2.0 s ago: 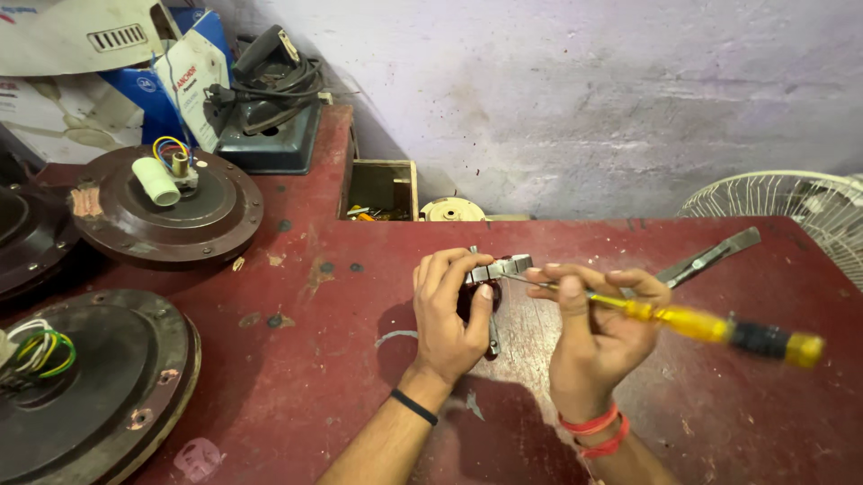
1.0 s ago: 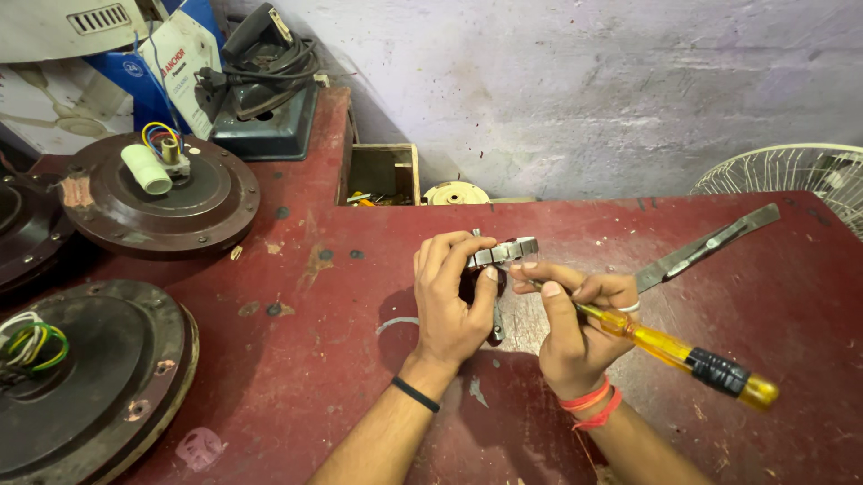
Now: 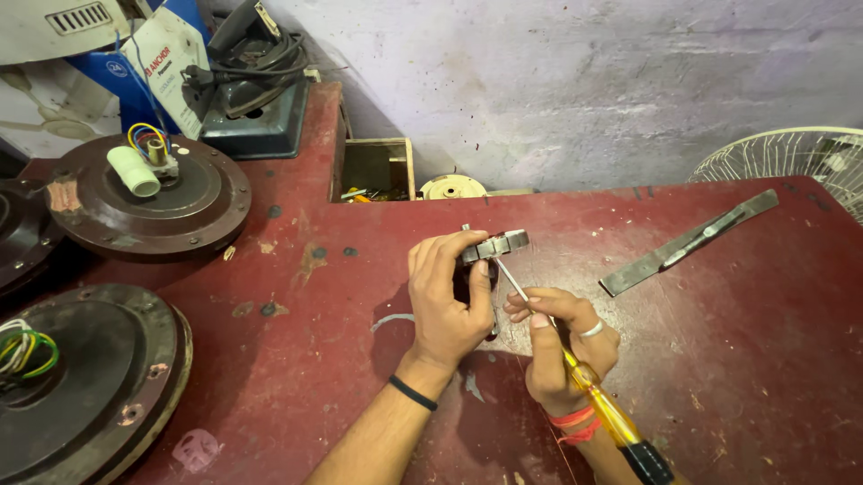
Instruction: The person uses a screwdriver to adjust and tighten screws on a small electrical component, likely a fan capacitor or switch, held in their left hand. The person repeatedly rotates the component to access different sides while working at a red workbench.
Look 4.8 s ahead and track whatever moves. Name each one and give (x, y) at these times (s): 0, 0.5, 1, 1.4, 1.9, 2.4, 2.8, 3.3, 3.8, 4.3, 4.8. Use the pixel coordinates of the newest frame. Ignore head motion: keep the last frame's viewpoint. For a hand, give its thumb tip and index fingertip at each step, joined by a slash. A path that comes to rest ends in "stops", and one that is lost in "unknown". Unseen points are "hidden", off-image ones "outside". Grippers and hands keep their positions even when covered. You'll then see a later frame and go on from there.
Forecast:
yellow-handled screwdriver with black tape: (591, 385) (566, 382) (539, 386) (643, 382) (556, 276) (551, 312) stops
small metal motor stator with copper winding: (485, 255) (485, 256) (484, 255) (487, 256) (484, 257) (480, 259) (485, 257) (484, 259) (475, 262) stops
left hand: (482, 263)/(479, 237) (482, 264)/(478, 240) (482, 264)/(476, 238) (484, 265)/(479, 238) (482, 267)/(476, 238) (484, 267)/(476, 240) (477, 268)/(477, 236) (498, 266)/(478, 237) (484, 281)/(478, 236) (475, 265)/(470, 235) (474, 268)/(483, 253)
right hand: (543, 314)/(534, 304) (521, 306)/(517, 294) (503, 316)/(502, 298) (602, 301)/(588, 300) (546, 283)/(561, 288) (533, 252)/(541, 272) (490, 263)/(506, 279) (516, 313)/(522, 323) (496, 268)/(496, 262) (477, 245)/(483, 230) (495, 278)/(503, 264)

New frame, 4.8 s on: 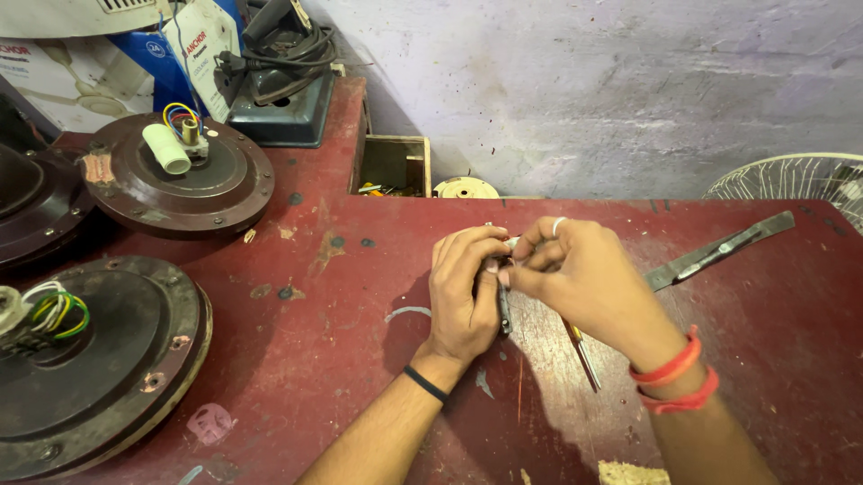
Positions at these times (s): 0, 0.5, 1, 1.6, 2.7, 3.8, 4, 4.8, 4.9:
left hand: (494, 264)/(505, 249) (493, 262)/(494, 226) (499, 270)/(494, 236) (508, 271)/(501, 225) (502, 267)/(503, 235) (506, 263)/(499, 228) (503, 261)/(495, 229) (499, 265)/(500, 241) (500, 265)/(498, 241)
right hand: (514, 276)/(521, 262) (524, 258)/(531, 246) (526, 268)/(537, 277) (526, 263)/(536, 281) (532, 295)/(542, 310) (525, 266)/(524, 228) (515, 264)/(509, 236) stops

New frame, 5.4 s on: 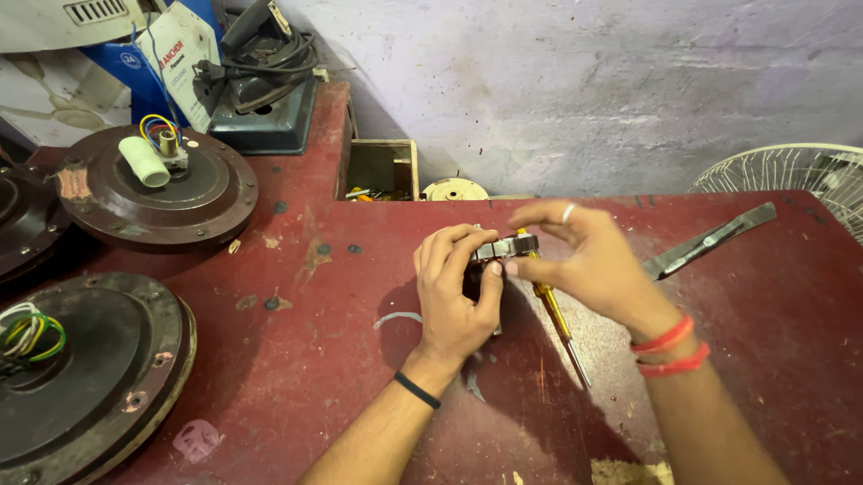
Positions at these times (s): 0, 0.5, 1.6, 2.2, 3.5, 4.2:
left hand: (497, 267)/(491, 238) (498, 266)/(491, 242) (493, 272)/(493, 238) (502, 295)/(514, 249) (489, 266)/(485, 234) (496, 269)/(487, 237)
right hand: (510, 267)/(509, 223) (516, 281)/(519, 272) (513, 292)/(505, 290) (510, 227)/(508, 231) (526, 258)/(528, 260) (519, 294)/(530, 308)

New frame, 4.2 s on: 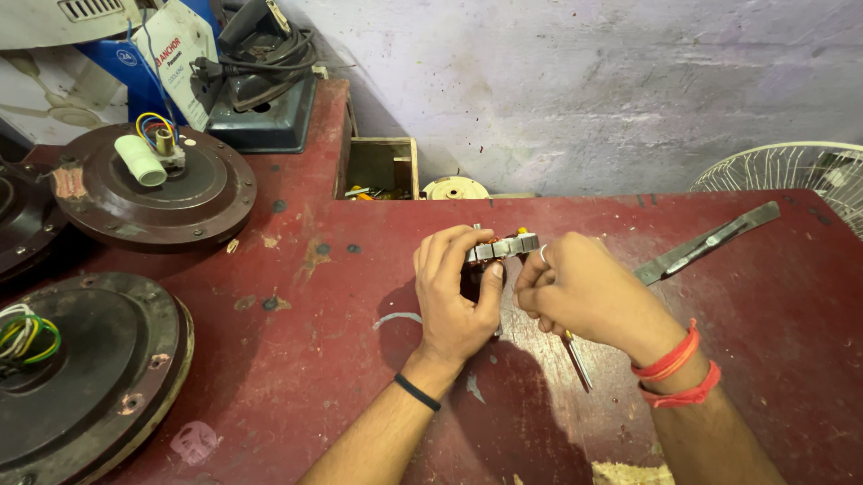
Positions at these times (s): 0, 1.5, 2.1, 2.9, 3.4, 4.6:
right hand: (520, 294)/(532, 307) (510, 289)/(531, 297) (512, 295)/(518, 309) (507, 234)/(504, 243) (507, 227)/(509, 233) (513, 258)/(524, 261)

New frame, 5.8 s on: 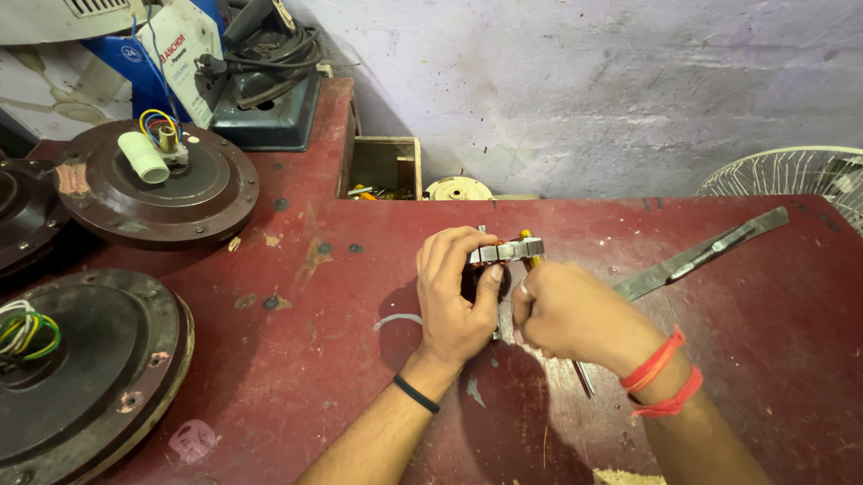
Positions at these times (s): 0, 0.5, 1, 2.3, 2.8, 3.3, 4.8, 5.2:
left hand: (501, 268)/(489, 241) (499, 267)/(490, 242) (477, 267)/(477, 245) (504, 273)/(500, 237) (504, 275)/(497, 234) (494, 272)/(498, 244) stops
right hand: (535, 322)/(525, 331) (522, 344)/(530, 350) (517, 349)/(523, 351) (521, 334)/(528, 330) (507, 250)/(503, 241) (511, 226)/(513, 228) (523, 310)/(525, 315) (516, 364)/(527, 359)

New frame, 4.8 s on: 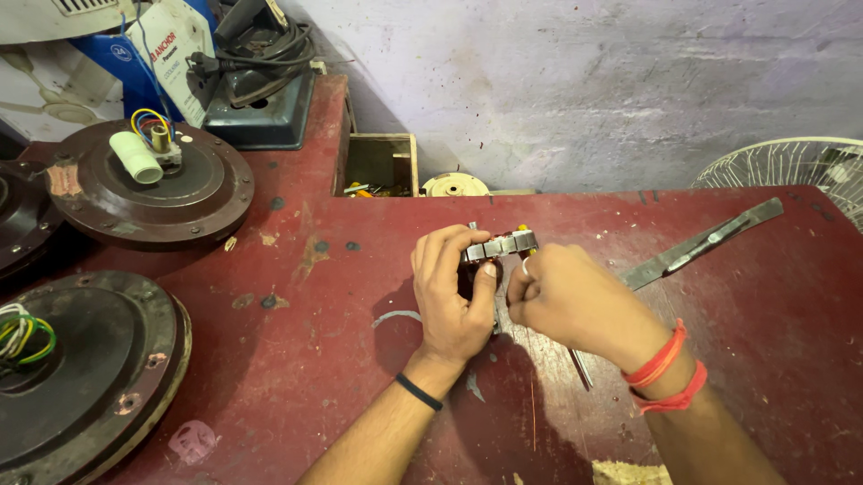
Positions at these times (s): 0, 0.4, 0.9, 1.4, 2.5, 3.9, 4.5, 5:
yellow-handled screwdriver with black tape: (556, 311) (556, 311) (554, 311) (657, 381) (574, 367) (579, 383) (593, 300) (572, 314)
right hand: (520, 306)/(522, 311) (515, 360)/(526, 355) (567, 344)/(576, 337) (582, 303)/(602, 303) (516, 300)/(522, 295) (521, 302)/(530, 303) (580, 301)/(602, 297) (565, 253)/(568, 235)

